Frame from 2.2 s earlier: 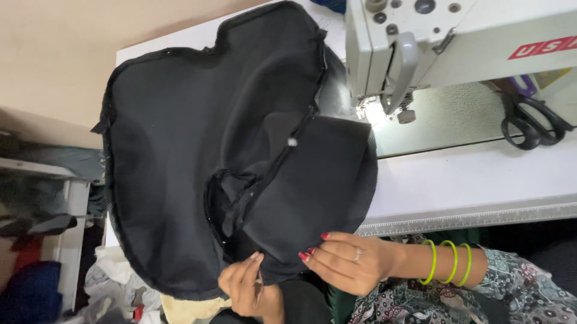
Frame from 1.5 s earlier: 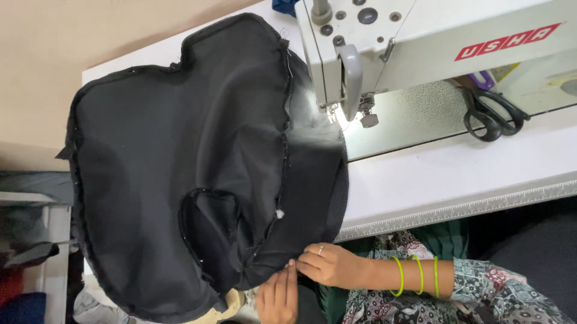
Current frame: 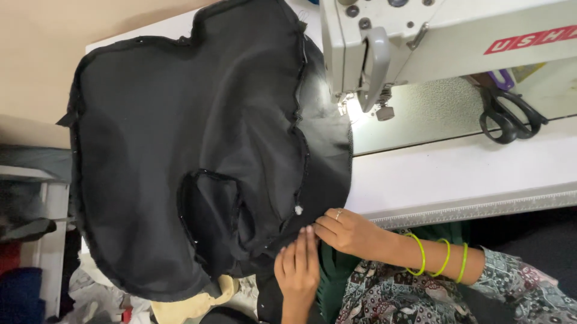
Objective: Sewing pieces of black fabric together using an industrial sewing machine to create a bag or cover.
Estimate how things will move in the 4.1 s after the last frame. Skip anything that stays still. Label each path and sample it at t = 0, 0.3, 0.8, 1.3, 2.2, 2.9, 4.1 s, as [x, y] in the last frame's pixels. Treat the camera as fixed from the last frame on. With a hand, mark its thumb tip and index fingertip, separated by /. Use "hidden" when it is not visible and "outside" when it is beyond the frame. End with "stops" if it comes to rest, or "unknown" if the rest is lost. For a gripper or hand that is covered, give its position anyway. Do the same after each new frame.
black fabric cover: [212, 148] [213, 149] [211, 140] [209, 130] [203, 135] [202, 134] [207, 139]
left hand: [312, 244]/[304, 231] [308, 254]/[310, 230] [295, 249]/[301, 225] [286, 232]/[290, 222] [277, 224]/[276, 218] [289, 218]/[285, 211] [317, 210]/[314, 204]
right hand: [328, 238]/[316, 225] [345, 230]/[334, 222] [354, 149]/[336, 141] [361, 154]/[345, 148] [358, 150]/[355, 147] [358, 143]/[350, 140] [368, 135]/[359, 129]

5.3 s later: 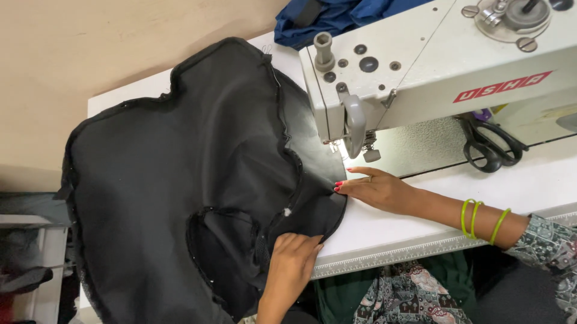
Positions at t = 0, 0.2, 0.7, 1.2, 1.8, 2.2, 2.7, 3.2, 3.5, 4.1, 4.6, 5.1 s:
black fabric cover: [205, 184] [205, 183] [204, 183] [204, 176] [203, 167] [207, 160] [210, 157] [209, 157] [213, 157] [209, 157] [206, 160] [207, 153]
left hand: [319, 250]/[319, 239] [321, 258]/[326, 240] [328, 252]/[330, 226] [325, 236]/[330, 209] [324, 222]/[329, 199] [333, 207]/[333, 186] [335, 195]/[336, 175] [340, 178]/[338, 167] [331, 202]/[335, 180] [333, 194]/[336, 173] [326, 181]/[330, 163] [328, 186]/[331, 166]
right hand: [353, 196]/[340, 192] [356, 197]/[341, 190] [356, 185]/[345, 182] [354, 178]/[339, 176] [357, 177]/[335, 173] [357, 173]/[337, 170] [357, 169]/[341, 165] [363, 161]/[339, 158] [363, 165]/[335, 164] [358, 164]/[337, 161] [351, 183]/[338, 163] [316, 251]/[320, 204]

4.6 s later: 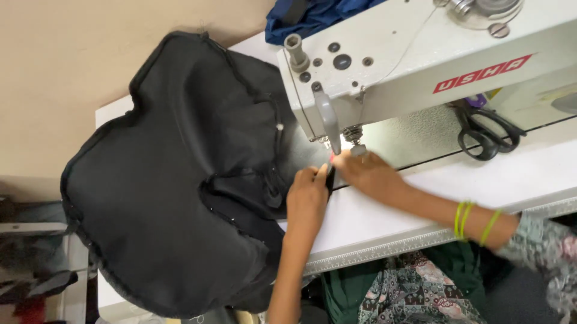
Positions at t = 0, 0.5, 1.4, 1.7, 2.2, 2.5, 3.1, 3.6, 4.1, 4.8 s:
black fabric cover: [200, 168] [199, 163] [203, 162] [203, 165] [202, 165] [203, 164] [208, 161] [207, 162] [206, 160] [204, 156]
left hand: [321, 182]/[324, 164] [323, 188]/[324, 167] [329, 182]/[332, 165] [330, 173]/[333, 157] [328, 176]/[327, 161] [334, 179]/[334, 167] [326, 165]/[326, 154] [324, 175]/[328, 156] [322, 164]/[327, 148] [330, 156]/[324, 156]
right hand: [348, 181]/[334, 162] [315, 252]/[317, 204] [324, 229]/[331, 194] [330, 214]/[332, 184] [316, 227]/[316, 192] [317, 223]/[319, 204] [314, 205]/[315, 180] [308, 208]/[308, 193] [311, 204]/[310, 186] [319, 195]/[325, 170]

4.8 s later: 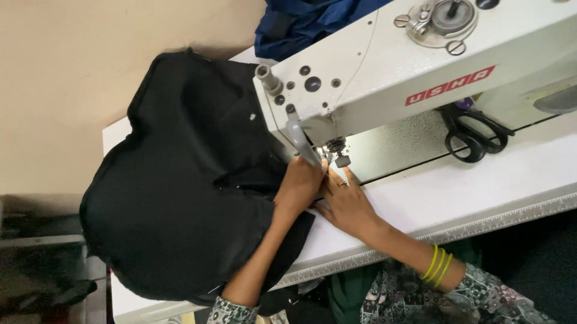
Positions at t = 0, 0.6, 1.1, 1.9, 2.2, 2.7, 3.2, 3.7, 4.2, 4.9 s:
black fabric cover: [204, 176] [201, 171] [194, 172] [211, 187] [214, 187] [221, 200] [227, 205] [229, 238] [265, 262] [273, 254]
left hand: [324, 168]/[319, 168] [302, 175]/[315, 160] [302, 184]/[305, 178] [309, 181]/[311, 170] [310, 181]/[315, 165] [319, 176]/[317, 173] [261, 253]/[235, 228] [254, 304]/[238, 308] unknown
right hand: [315, 207]/[320, 181] [317, 203]/[321, 176] [324, 199]/[320, 178] [338, 187]/[329, 169] [341, 184]/[342, 178] [344, 178]/[348, 176] [321, 226]/[300, 204] [298, 240]/[284, 231] [298, 263]/[287, 257] [329, 259]/[340, 255]

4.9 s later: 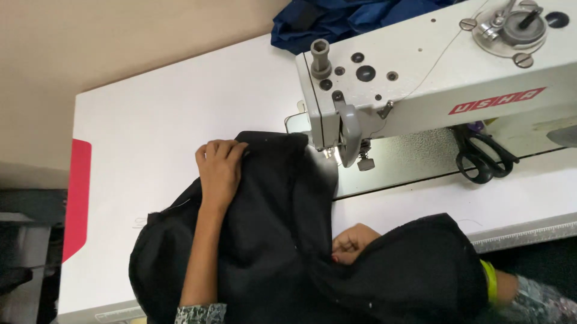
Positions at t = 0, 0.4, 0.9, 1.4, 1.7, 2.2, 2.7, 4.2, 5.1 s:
black fabric cover: [284, 248] [292, 248] [281, 261] [260, 262] [265, 267] [273, 264] [275, 262] [269, 248] [262, 255]
left hand: [241, 154]/[246, 143] [291, 206]/[299, 178] [311, 255]/[305, 217] outside outside [306, 268]/[284, 254] [292, 260]/[273, 233] [330, 275]/[321, 266] [314, 278]/[312, 270]
right hand: [337, 257]/[346, 255] [389, 270]/[376, 268] outside/[418, 320] [330, 286]/[328, 283] [341, 288]/[329, 277] [325, 257]/[325, 262] [335, 261]/[334, 263] [325, 265]/[325, 267] [329, 263]/[302, 224]

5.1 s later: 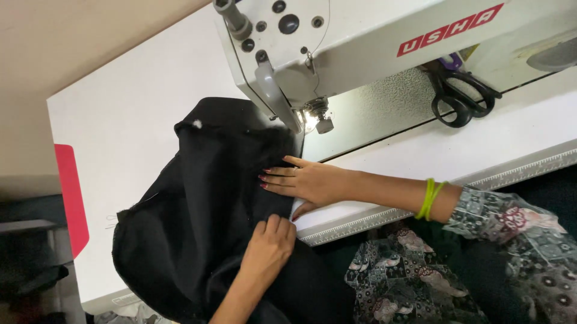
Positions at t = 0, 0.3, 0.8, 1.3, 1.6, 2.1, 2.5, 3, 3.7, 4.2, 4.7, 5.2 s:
black fabric cover: [227, 221] [222, 222] [241, 230] [239, 225] [237, 228] [250, 229] [253, 227] [247, 228] [250, 228] [247, 227] [245, 223] [255, 224]
left hand: [285, 237]/[283, 229] [274, 232]/[271, 229] [291, 231]/[289, 231] [288, 214]/[286, 214] [282, 220]/[277, 218] [307, 211]/[303, 211] [304, 202]/[301, 203] [307, 201]/[301, 197] [310, 199]/[303, 196] [305, 201]/[300, 199] [301, 199]/[297, 201] [308, 192]/[305, 193]
right hand: [297, 220]/[265, 185] [296, 191]/[271, 178] [312, 164]/[300, 161] [311, 154]/[296, 151] [305, 161]/[292, 160] [324, 156]/[306, 155] [332, 147]/[305, 147] [271, 166]/[250, 153] [266, 167]/[261, 148] [283, 165]/[266, 158] [319, 174]/[299, 172] [325, 167]/[305, 167]

